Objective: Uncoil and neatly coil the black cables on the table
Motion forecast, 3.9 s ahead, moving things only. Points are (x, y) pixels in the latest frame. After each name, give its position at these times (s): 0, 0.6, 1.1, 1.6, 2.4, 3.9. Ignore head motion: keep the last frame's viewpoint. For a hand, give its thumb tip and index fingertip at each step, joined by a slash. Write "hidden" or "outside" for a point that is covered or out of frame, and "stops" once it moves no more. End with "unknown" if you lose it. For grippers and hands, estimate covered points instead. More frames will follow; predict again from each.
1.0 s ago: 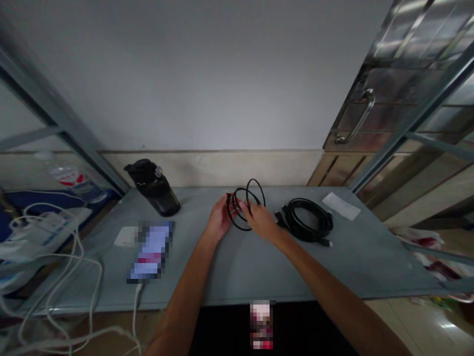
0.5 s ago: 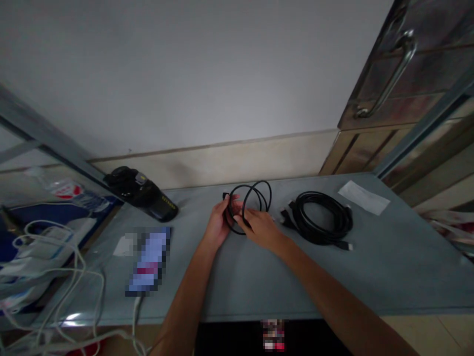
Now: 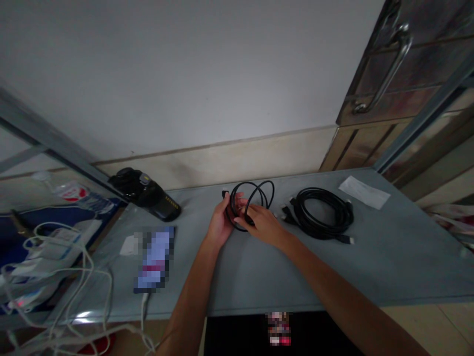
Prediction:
black cable: (250, 203) (244, 201) (272, 205) (307, 195) (229, 203) (231, 208)
left hand: (229, 192)/(242, 195) (218, 190)/(230, 191) (209, 192)/(220, 191) (201, 196)/(209, 193) (213, 193)/(212, 194) (214, 196)/(214, 198)
right hand: (235, 221)/(239, 217) (249, 206)/(248, 211) (393, 169)/(368, 193) outside (239, 223)/(225, 221) (314, 225)/(315, 219)

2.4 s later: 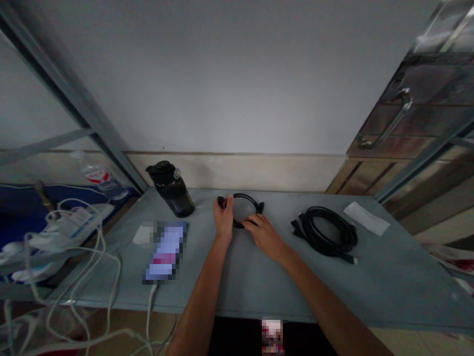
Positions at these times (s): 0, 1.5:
right hand: (250, 229)/(238, 225) (323, 240)/(322, 236)

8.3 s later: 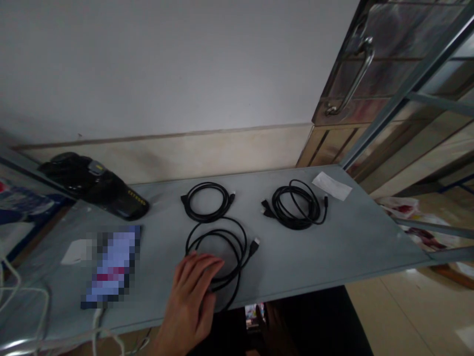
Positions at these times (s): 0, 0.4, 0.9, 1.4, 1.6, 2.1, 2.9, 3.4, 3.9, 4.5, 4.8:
black cable: (218, 252) (217, 263) (213, 264) (187, 205) (190, 168) (209, 204) stops
left hand: (208, 285)/(225, 265) (240, 294)/(239, 291) (213, 304)/(219, 277) (146, 220)/(155, 201) (187, 184)/(191, 171) (223, 220)/(226, 212) (210, 217)/(216, 213) (214, 219)/(215, 215) (214, 215)/(216, 213) (215, 215)/(214, 212) (209, 211)/(209, 211)
right hand: (253, 337)/(252, 306) (251, 334)/(255, 301) (250, 344)/(248, 312) (257, 336)/(251, 311) (259, 335)/(253, 313) (260, 342)/(251, 322) (212, 219)/(206, 207) (223, 216)/(216, 215) (225, 211)/(214, 208) (225, 214)/(217, 203) (235, 350)/(224, 348)

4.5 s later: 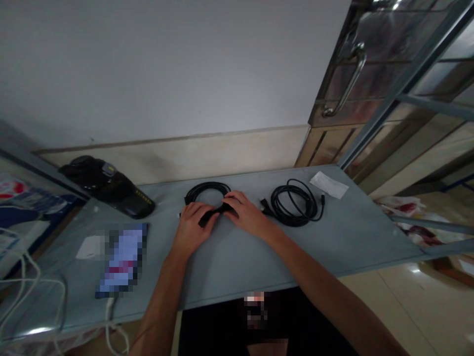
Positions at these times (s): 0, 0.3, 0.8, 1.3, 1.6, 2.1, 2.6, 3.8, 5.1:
black cable: (295, 202) (295, 202) (295, 202) (295, 202) (295, 202) (295, 202) (294, 201) (355, 170) (273, 255)
left hand: (217, 213)/(216, 211) (211, 209)/(211, 209) (202, 208)/(202, 206) (201, 207)/(200, 205) (201, 206)/(201, 205) (204, 208)/(204, 206) (208, 210)/(209, 207) (223, 217)/(222, 209) (34, 287)/(94, 293)
right hand: (226, 212)/(219, 202) (236, 337)/(226, 335) (251, 342)/(243, 317) (264, 333)/(253, 323) (273, 324)/(265, 322) (297, 231)/(303, 209) (285, 212)/(286, 215) (429, 159)/(397, 184) (427, 221)/(434, 244)

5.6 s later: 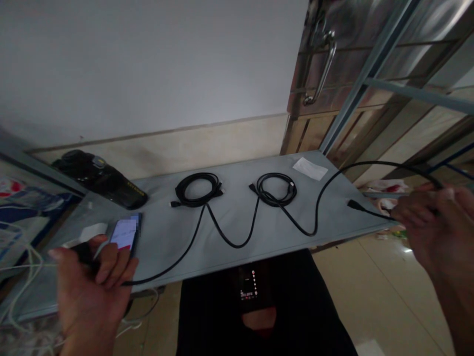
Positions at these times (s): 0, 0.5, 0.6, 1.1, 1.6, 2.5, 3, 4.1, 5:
black cable: (253, 223) (243, 228) (231, 233) (192, 242) (202, 200) (199, 186) (197, 189) stops
left hand: (63, 235)/(110, 249) (146, 225)/(165, 235) (155, 222)/(173, 229) (178, 217)/(193, 215) (199, 183)/(199, 175) (187, 184)/(182, 176) (183, 191)/(181, 181) (180, 187)/(180, 182) (162, 179)/(166, 178)

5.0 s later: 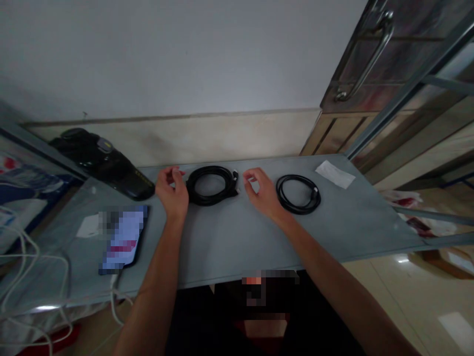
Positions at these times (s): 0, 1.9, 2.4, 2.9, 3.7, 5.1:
black cable: (298, 194) (302, 195) (283, 241) (284, 239) (208, 242) (212, 185)
left hand: (175, 170)/(179, 169) (280, 204)/(273, 213) (58, 255)/(84, 256) (173, 246)/(178, 240) (192, 232)/(198, 226) (198, 175)/(193, 169)
right hand: (245, 180)/(244, 178) (368, 198)/(339, 203) unknown

